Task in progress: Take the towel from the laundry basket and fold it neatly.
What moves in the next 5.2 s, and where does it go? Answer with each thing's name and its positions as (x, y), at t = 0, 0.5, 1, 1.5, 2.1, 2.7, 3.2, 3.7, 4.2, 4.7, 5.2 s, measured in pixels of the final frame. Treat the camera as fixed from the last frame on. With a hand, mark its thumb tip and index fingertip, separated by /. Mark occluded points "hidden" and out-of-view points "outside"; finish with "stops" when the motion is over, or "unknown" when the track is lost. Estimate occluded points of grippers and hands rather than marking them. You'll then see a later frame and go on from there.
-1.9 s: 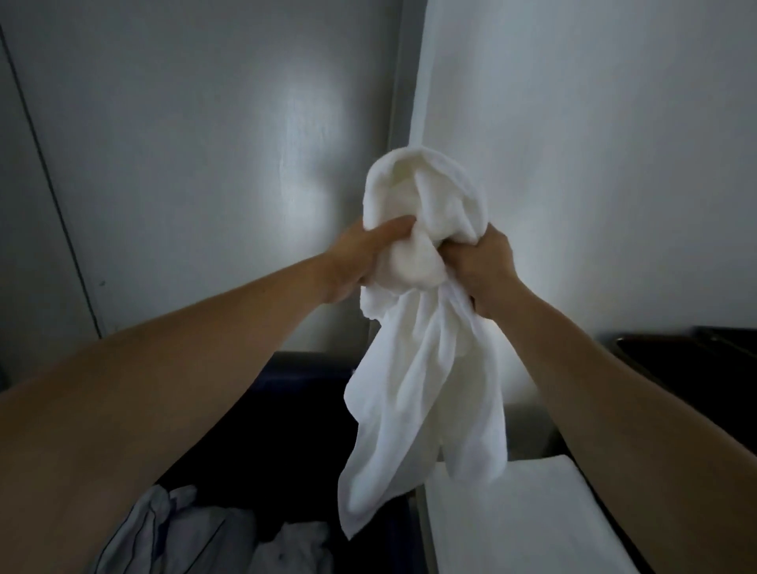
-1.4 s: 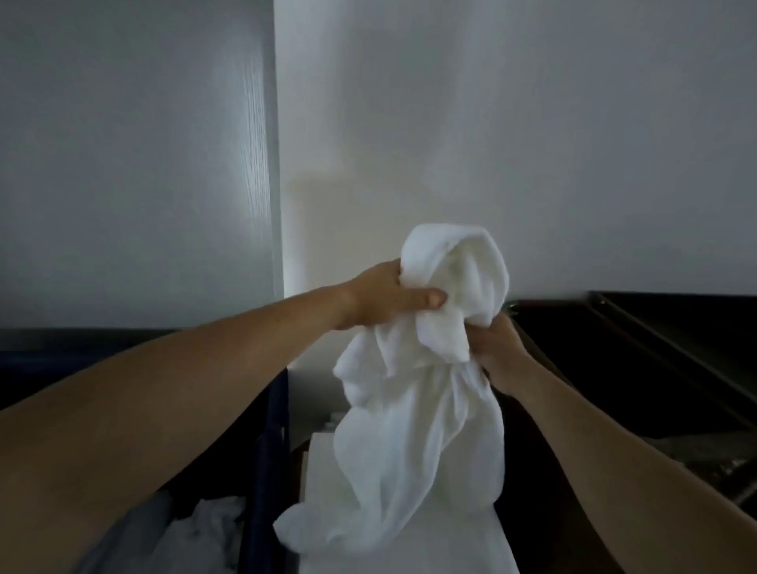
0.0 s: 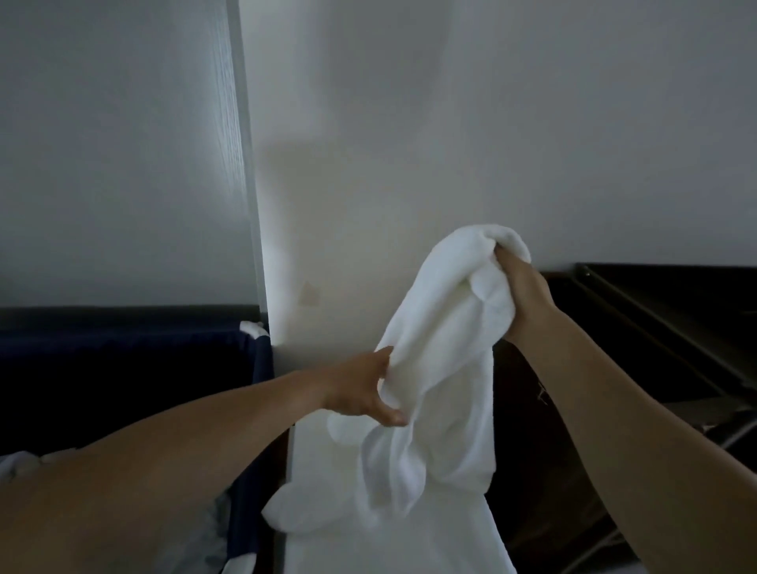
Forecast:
white towel: (435, 379) (392, 389) (409, 434) (414, 413) (404, 454) (422, 430) (424, 435) (416, 416) (406, 391) (430, 404) (426, 409)
left hand: (412, 415)/(411, 367) (421, 251)/(409, 265) (415, 351)/(413, 334) (390, 282)/(395, 281) (406, 350)/(399, 342) (393, 379)/(385, 371) (401, 331)/(390, 320) (343, 292)/(339, 303) (341, 211)/(337, 237) (449, 262)/(430, 260) (446, 267)/(450, 250)
right hand: (489, 241)/(477, 259) (473, 318)/(475, 322) (448, 321)/(454, 320) (438, 311)/(411, 311) (405, 347)/(398, 355) (467, 323)/(462, 329) (422, 353)/(443, 354) (456, 318)/(453, 347) (467, 346)/(458, 356) (443, 237)/(441, 242) (444, 262)/(441, 249)

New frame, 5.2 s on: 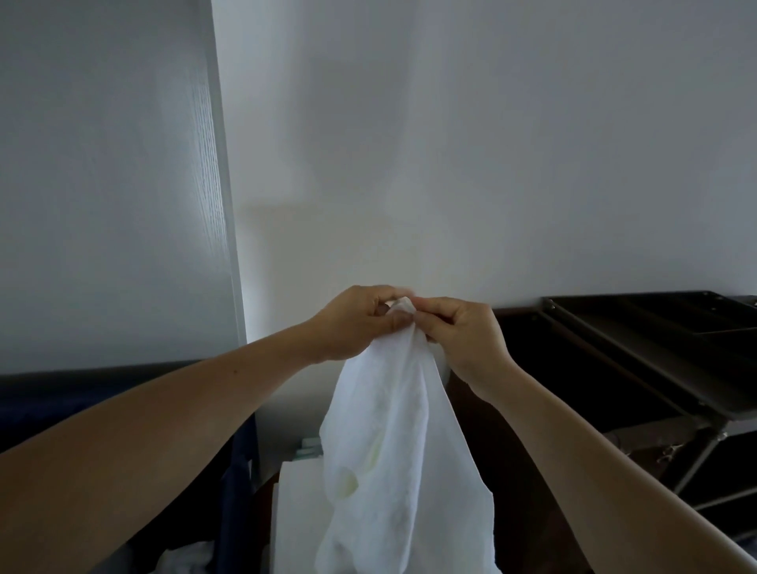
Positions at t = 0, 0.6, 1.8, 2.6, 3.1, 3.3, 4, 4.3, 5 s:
white towel: (402, 450) (421, 416) (379, 372) (367, 415) (375, 422) (370, 412) (379, 412) (378, 409) (372, 406)
left hand: (412, 313)/(415, 297) (436, 224)/(411, 239) (302, 123)/(294, 149) (324, 211)/(321, 228) (396, 247)/(385, 260) (355, 216)/(342, 228) (389, 205)/(376, 216) (406, 204)/(389, 216) (365, 194)/(354, 204)
right hand: (409, 309)/(404, 298) (402, 277)/(434, 273) (475, 336)/(473, 341) (453, 408)/(447, 407) (417, 323)/(426, 335) (453, 373)/(458, 382) (425, 374)/(426, 340) (385, 335)/(403, 311) (437, 363)/(439, 369)

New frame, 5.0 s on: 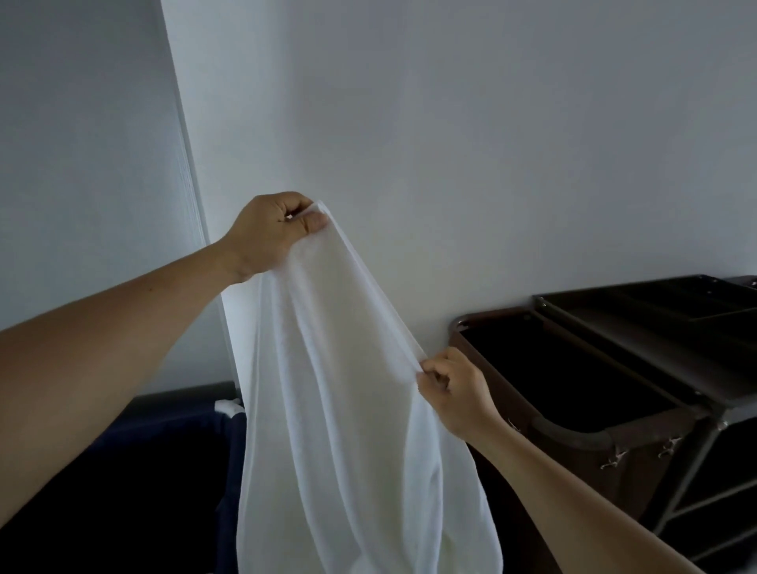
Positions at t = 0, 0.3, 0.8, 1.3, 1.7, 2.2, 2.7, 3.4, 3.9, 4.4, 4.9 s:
white towel: (349, 426) (350, 428) (347, 429) (370, 443) (366, 466) (371, 473) (341, 439) (345, 429) (345, 427) (352, 429) (356, 475)
left hand: (325, 212)/(317, 222) (326, 211)/(321, 220) (305, 214)/(300, 226) (249, 260)/(238, 237) (353, 329)/(379, 332) (369, 329)/(370, 335) (308, 262)/(298, 283) (266, 279)/(264, 297) (273, 288)/(273, 299) (289, 299)/(288, 308) (211, 355)/(214, 355)
right hand: (417, 375)/(417, 382) (432, 414)/(435, 425) (450, 427)/(448, 423) (464, 354)/(456, 355) (375, 334)/(368, 338) (389, 344)/(391, 336) (417, 424)/(410, 409) (468, 343)/(478, 339) (482, 327)/(482, 304) (500, 318)/(488, 324) (508, 368)/(519, 378)

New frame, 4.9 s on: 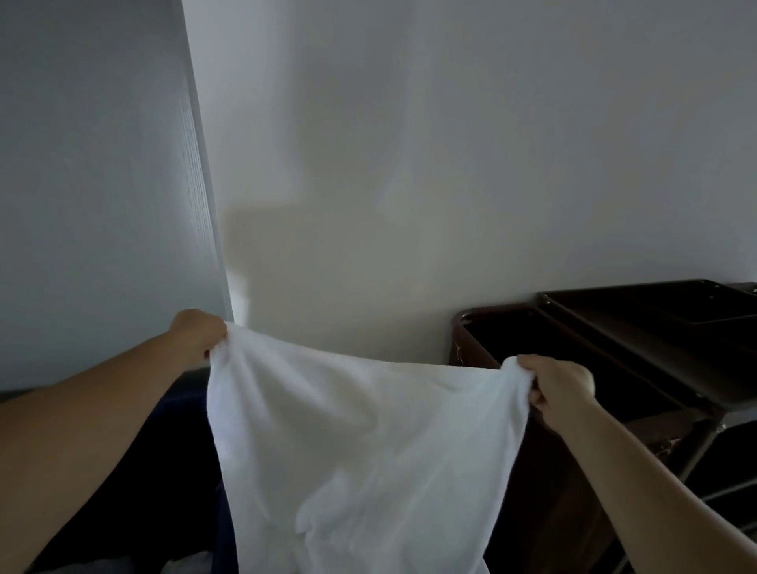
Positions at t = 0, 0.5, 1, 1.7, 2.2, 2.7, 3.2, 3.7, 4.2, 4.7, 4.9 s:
white towel: (361, 462) (365, 479) (368, 488) (350, 408) (330, 393) (321, 422) (308, 438) stops
left hand: (219, 337)/(221, 338) (378, 335)/(371, 352) (383, 334)/(376, 354) (346, 235)/(363, 223) (276, 207)/(285, 188) (256, 250)/(267, 236) (271, 266)/(282, 252) (279, 260)/(289, 246) (285, 262)/(295, 248) (279, 266)/(289, 252) (276, 272)/(287, 259)
right hand: (516, 362)/(525, 373) (387, 346)/(393, 370) (392, 349)/(391, 370) (405, 351)/(386, 291) (397, 420)/(391, 381) (420, 443)/(436, 432) (394, 489)/(399, 474) (391, 467)/(380, 466) (378, 478)/(367, 482) (381, 481)/(371, 482) (390, 481)/(372, 475)

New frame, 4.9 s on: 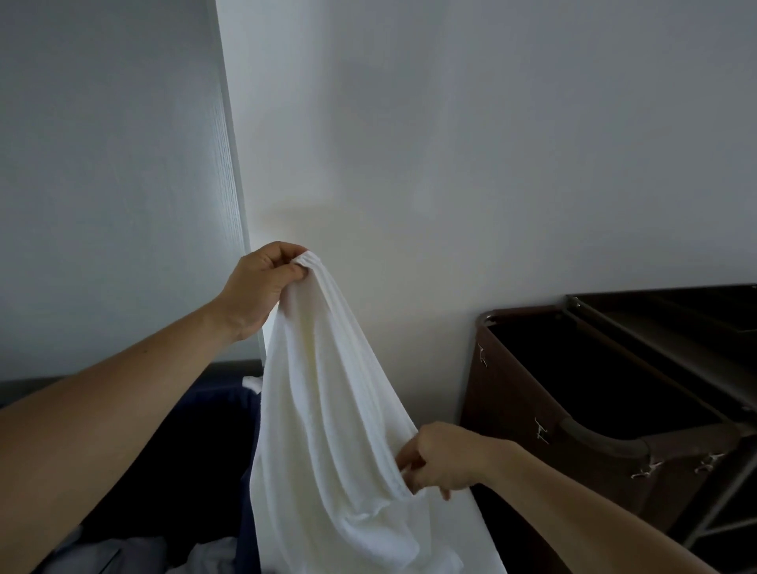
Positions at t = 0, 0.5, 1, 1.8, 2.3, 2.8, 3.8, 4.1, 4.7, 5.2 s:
white towel: (331, 432) (343, 420) (341, 427) (340, 428) (339, 428) (339, 426) (340, 347) (378, 267) (402, 260) (371, 263)
left hand: (301, 269)/(311, 257) (268, 264)/(277, 249) (282, 271)/(289, 257) (280, 274)/(290, 261) (275, 272)/(284, 259) (276, 273)/(286, 261) (225, 200)/(227, 186) (203, 77)/(205, 68) (245, 68)/(241, 73) (218, 67)/(222, 74)
right hand: (409, 480)/(391, 473) (447, 391)/(446, 381) (435, 423)/(410, 397) (427, 434)/(395, 395) (434, 432)/(436, 449) (424, 422)/(430, 433) (457, 275)/(461, 252) (473, 88)/(494, 64) (533, 46)/(557, 53) (527, 108)/(525, 112)

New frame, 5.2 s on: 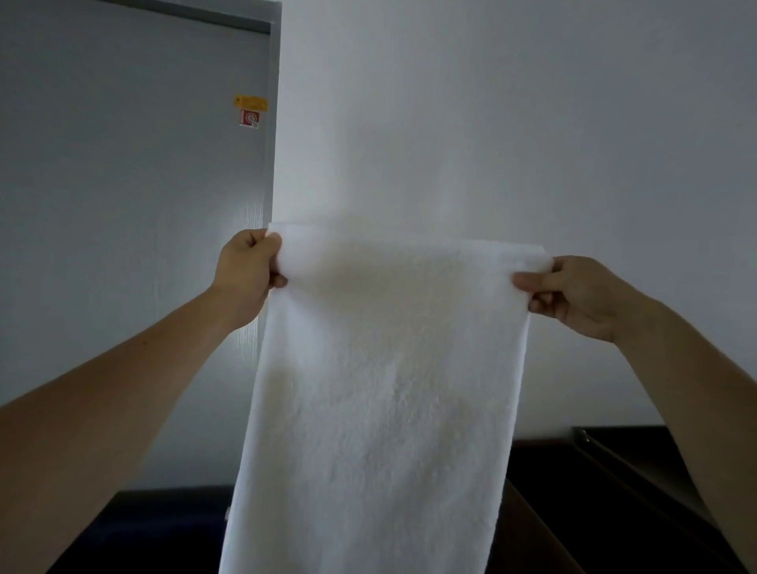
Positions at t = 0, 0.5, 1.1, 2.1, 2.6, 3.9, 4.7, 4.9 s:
white towel: (384, 402) (385, 401) (396, 434) outside outside outside outside outside
left hand: (275, 239)/(278, 245) (268, 243)/(272, 255) (303, 270)/(302, 280) (224, 550)/(235, 537) outside outside outside outside
right hand: (515, 285)/(513, 284) (486, 269)/(487, 268) (484, 285)/(485, 281) (619, 570)/(600, 543) outside outside outside outside

